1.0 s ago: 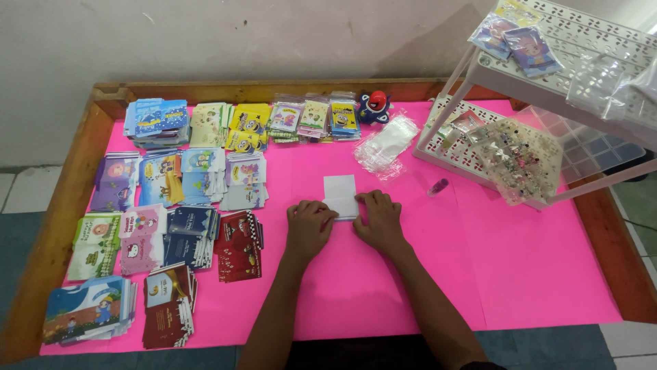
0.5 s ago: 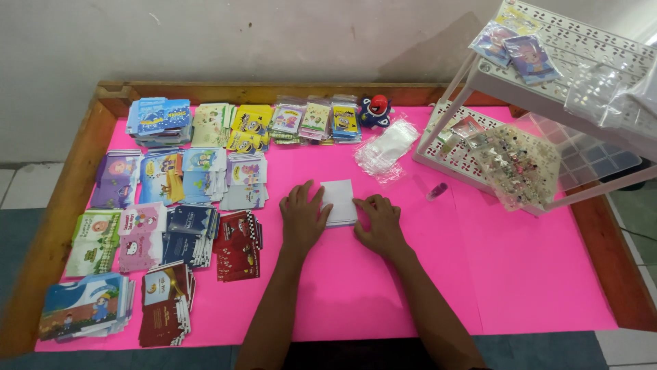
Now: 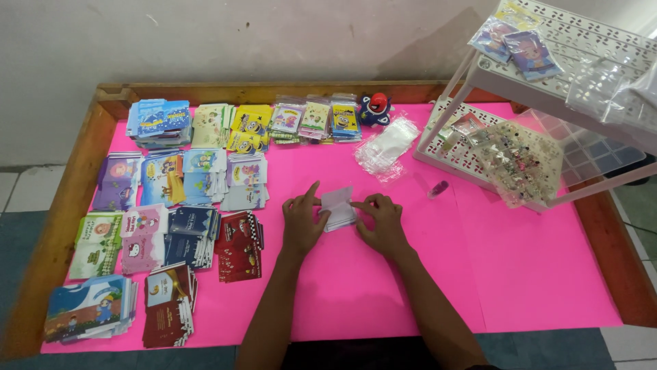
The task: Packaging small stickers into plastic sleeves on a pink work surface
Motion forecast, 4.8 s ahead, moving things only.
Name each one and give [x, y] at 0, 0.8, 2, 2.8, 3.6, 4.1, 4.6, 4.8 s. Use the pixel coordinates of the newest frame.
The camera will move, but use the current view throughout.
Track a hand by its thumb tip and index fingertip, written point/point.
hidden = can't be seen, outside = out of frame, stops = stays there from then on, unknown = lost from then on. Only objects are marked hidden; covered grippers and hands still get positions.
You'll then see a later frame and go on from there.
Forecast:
purple glue stick: [438, 189] hidden [350, 226] [370, 211] [366, 213] [348, 228] [433, 188] [434, 192]
left hand: [326, 212]/[318, 183] [324, 213]/[327, 206] [324, 209]/[325, 204] [322, 208]/[322, 203] [322, 208]/[322, 202] [323, 208]/[321, 203] [339, 225]/[335, 200] [339, 227]/[339, 214]
right hand: [360, 223]/[354, 206] [398, 195]/[403, 180] [342, 230]/[341, 219] [362, 212]/[362, 203] [358, 216]/[360, 208] [340, 232]/[337, 222] [422, 192]/[436, 180] [423, 193]/[432, 182]

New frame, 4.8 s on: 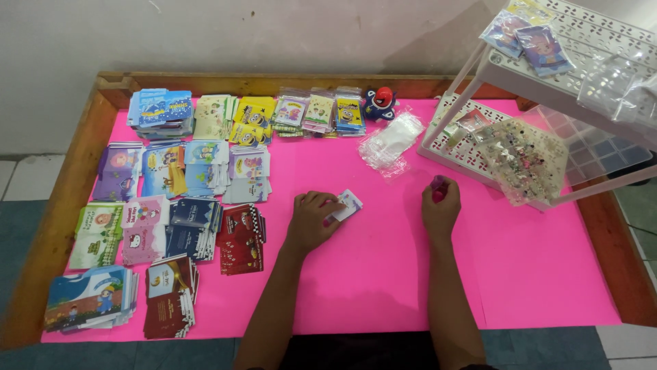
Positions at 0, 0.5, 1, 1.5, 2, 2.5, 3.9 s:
left hand: [342, 221]/[342, 208] [341, 218]/[341, 211] [343, 219]/[344, 212] [336, 220]/[336, 209] [339, 223]/[341, 220] [337, 225]/[342, 222] [342, 209]/[339, 216]
right hand: [428, 188]/[437, 178] [418, 186]/[441, 174] [349, 216]/[342, 200] [364, 220]/[353, 198] [359, 216]/[354, 198] [356, 221]/[359, 205] [385, 163]/[388, 146]

